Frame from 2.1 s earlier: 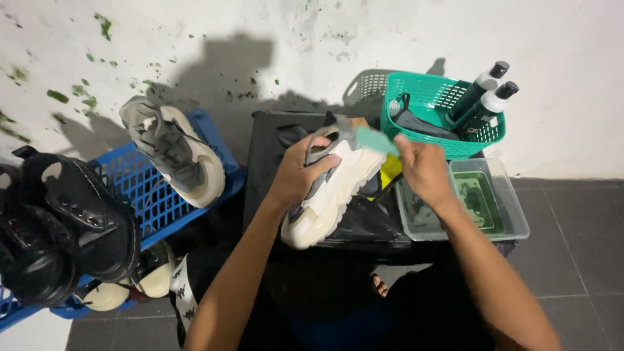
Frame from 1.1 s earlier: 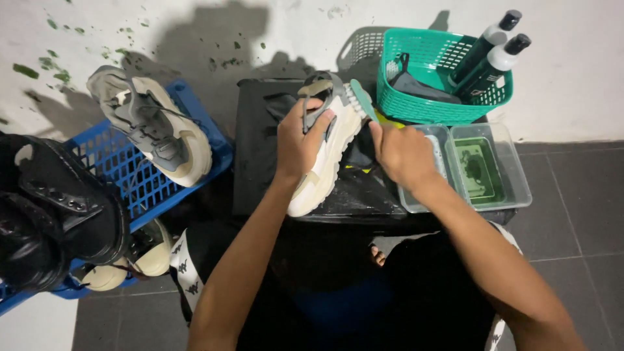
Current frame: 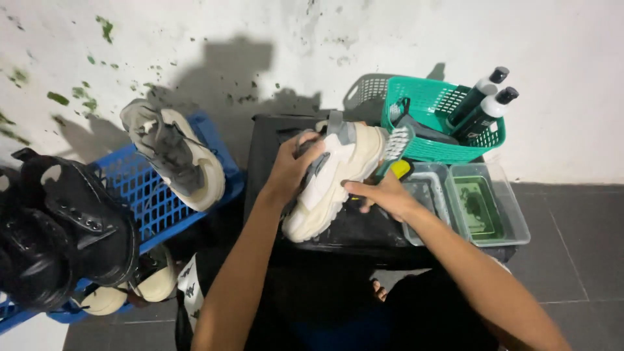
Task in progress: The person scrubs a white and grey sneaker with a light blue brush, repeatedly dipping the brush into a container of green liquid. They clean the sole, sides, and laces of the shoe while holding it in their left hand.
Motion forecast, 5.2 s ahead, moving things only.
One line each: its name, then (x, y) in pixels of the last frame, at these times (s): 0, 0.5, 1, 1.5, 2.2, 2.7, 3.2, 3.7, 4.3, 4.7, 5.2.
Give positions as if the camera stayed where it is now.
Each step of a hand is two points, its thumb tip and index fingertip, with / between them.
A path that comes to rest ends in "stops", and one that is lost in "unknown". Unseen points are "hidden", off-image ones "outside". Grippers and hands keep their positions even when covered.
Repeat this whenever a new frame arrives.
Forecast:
white and grey sneaker: (331, 180) (346, 160) (337, 153) (345, 166) (348, 164) (334, 173) (336, 169) (350, 170) stops
light blue scrub brush: (392, 151) (410, 173) (368, 208) (352, 205) (339, 223) (430, 187) (428, 182) (339, 220) (334, 227) stops
left hand: (328, 146)/(327, 144) (326, 162)/(321, 156) (314, 158)/(318, 162) (327, 187)/(335, 189) (335, 196)/(342, 205) (296, 194)/(306, 194) (303, 191)/(307, 188) (337, 199)/(328, 217) (334, 196)/(331, 216) (329, 195)/(334, 212) (333, 196)/(338, 209)
right hand: (347, 188)/(360, 162) (346, 191)/(384, 141) (359, 179)/(355, 148) (357, 205)/(371, 182) (344, 225)/(358, 206) (442, 181)/(468, 192) (440, 176)/(456, 173) (346, 217)/(364, 211) (340, 225)/(358, 218) stops

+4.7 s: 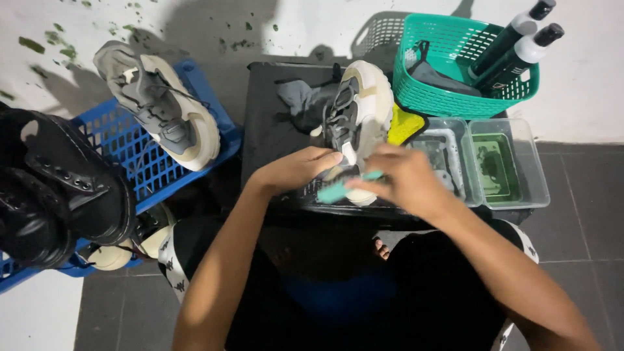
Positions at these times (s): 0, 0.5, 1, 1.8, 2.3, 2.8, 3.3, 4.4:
white and grey sneaker: (359, 125) (359, 124) (355, 128) (353, 130) (352, 130) (347, 128) (344, 131) (349, 142)
light blue scrub brush: (343, 188) (341, 192) (365, 185) (390, 165) (379, 166) (347, 171) (356, 156) (352, 137)
left hand: (338, 155)/(342, 174) (342, 157)/(347, 171) (338, 154)/(343, 170) (340, 155)/(337, 178) (336, 145)/(336, 169) (316, 127)/(323, 160) (319, 130)/(318, 166) (326, 140)/(307, 166)
right hand: (349, 182)/(373, 180) (347, 186)/(372, 182) (370, 179)/(391, 167) (396, 156)/(426, 147) (387, 158)/(412, 149) (353, 157)/(372, 152) (361, 137)/(376, 134) (380, 109)/(392, 139)

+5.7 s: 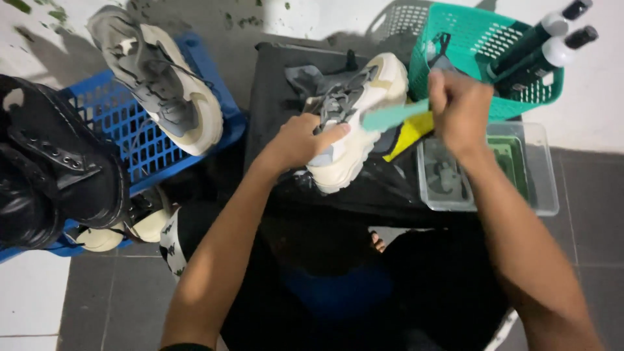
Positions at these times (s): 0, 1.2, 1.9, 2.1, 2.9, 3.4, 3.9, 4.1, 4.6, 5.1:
light blue scrub brush: (392, 116) (373, 141) (389, 123) (401, 103) (409, 83) (385, 97) (414, 76) (350, 137) (386, 87) (356, 109)
left hand: (344, 132)/(319, 150) (330, 138)/(305, 151) (333, 141)/(318, 139) (334, 143)/(317, 139) (338, 140)/(316, 142) (343, 137)/(324, 146) (343, 135)/(322, 144) (323, 116)/(309, 147) (316, 107)/(310, 147) (311, 104)/(316, 146)
right hand: (433, 72)/(442, 107) (392, 95)/(408, 122) (412, 118)/(423, 119) (422, 89)/(437, 92) (437, 100)/(442, 74) (394, 127)/(396, 86) (426, 99)/(431, 70) (367, 154)/(359, 128) (399, 106)/(391, 78) (365, 130)/(364, 117)

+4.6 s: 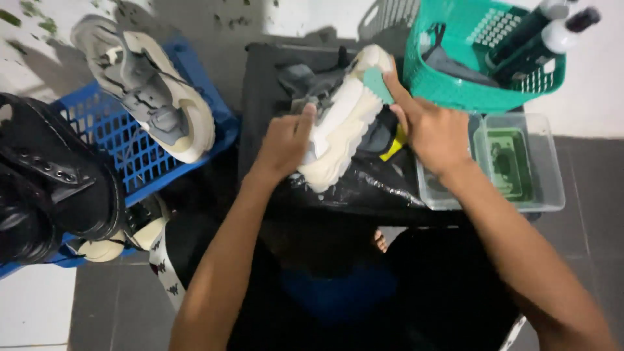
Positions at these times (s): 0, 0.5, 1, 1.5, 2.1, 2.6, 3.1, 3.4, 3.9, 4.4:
light blue scrub brush: (378, 86) (348, 110) (427, 94) (443, 144) (364, 115) (353, 117) (351, 128) (361, 130) (354, 128) (362, 107)
left hand: (307, 108)/(304, 149) (302, 106)/(310, 149) (319, 109)/(307, 146) (318, 107)/(310, 146) (312, 101)/(315, 116) (264, 100)/(253, 83) (267, 92)/(267, 86) (302, 102)/(286, 87) (293, 101)/(298, 114) (304, 108)/(308, 140)
right hand: (392, 105)/(383, 76) (358, 131)/(357, 117) (448, 132)/(440, 85) (456, 171)/(455, 151) (387, 134)/(370, 112) (378, 134)/(358, 111) (378, 137)/(356, 118) (380, 141)/(375, 129) (373, 134)/(375, 126) (378, 119)/(387, 113)

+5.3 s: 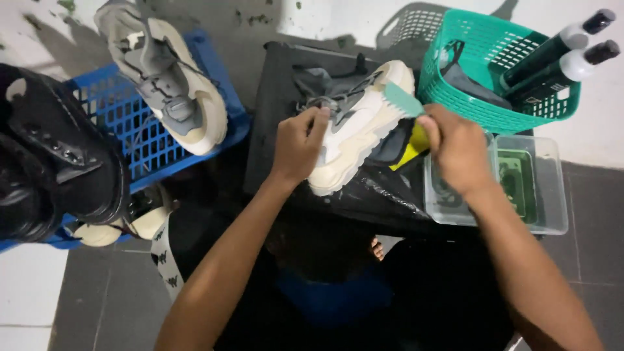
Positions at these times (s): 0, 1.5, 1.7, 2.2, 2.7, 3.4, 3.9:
light blue scrub brush: (405, 100) (399, 124) (391, 126) (407, 115) (386, 127) (392, 101) (430, 78)
left hand: (324, 108)/(320, 139) (339, 120)/(323, 133) (340, 119)/(325, 131) (342, 120)/(327, 128) (351, 129)/(328, 133) (346, 122)/(324, 133) (379, 155)/(355, 152)
right hand: (421, 120)/(422, 118) (408, 128)/(416, 119) (402, 131)/(413, 123) (421, 123)/(429, 119) (394, 136)/(404, 131) (399, 116)/(409, 124) (387, 104)/(393, 107)

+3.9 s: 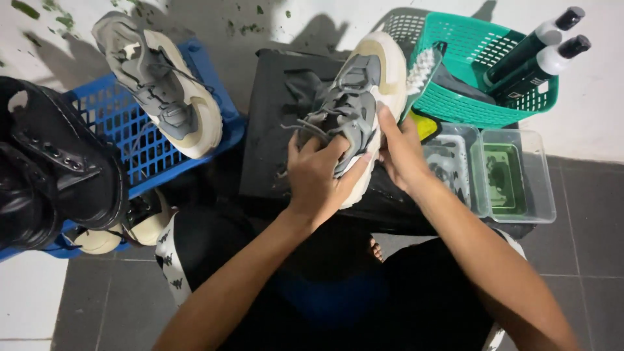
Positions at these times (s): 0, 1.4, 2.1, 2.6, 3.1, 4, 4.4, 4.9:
white and grey sneaker: (357, 115) (356, 136) (390, 113) (374, 113) (327, 105) (332, 125) (330, 123) (316, 122)
light blue scrub brush: (419, 78) (404, 101) (458, 68) (433, 67) (371, 180) (383, 132) (383, 140) (432, 89)
left hand: (373, 153)/(349, 151) (351, 136)/(328, 122) (318, 100)/(320, 92) (344, 150)/(357, 124) (333, 127)/(324, 110) (340, 109)/(329, 116) (332, 114)/(322, 121) (303, 116)/(312, 114)
right hand: (379, 104)/(386, 107) (347, 126)/(373, 117) (414, 107)/(404, 111) (400, 92)/(403, 84) (352, 157)/(343, 124) (404, 99)/(424, 126) (396, 101)/(420, 131) (459, 88)/(447, 95)

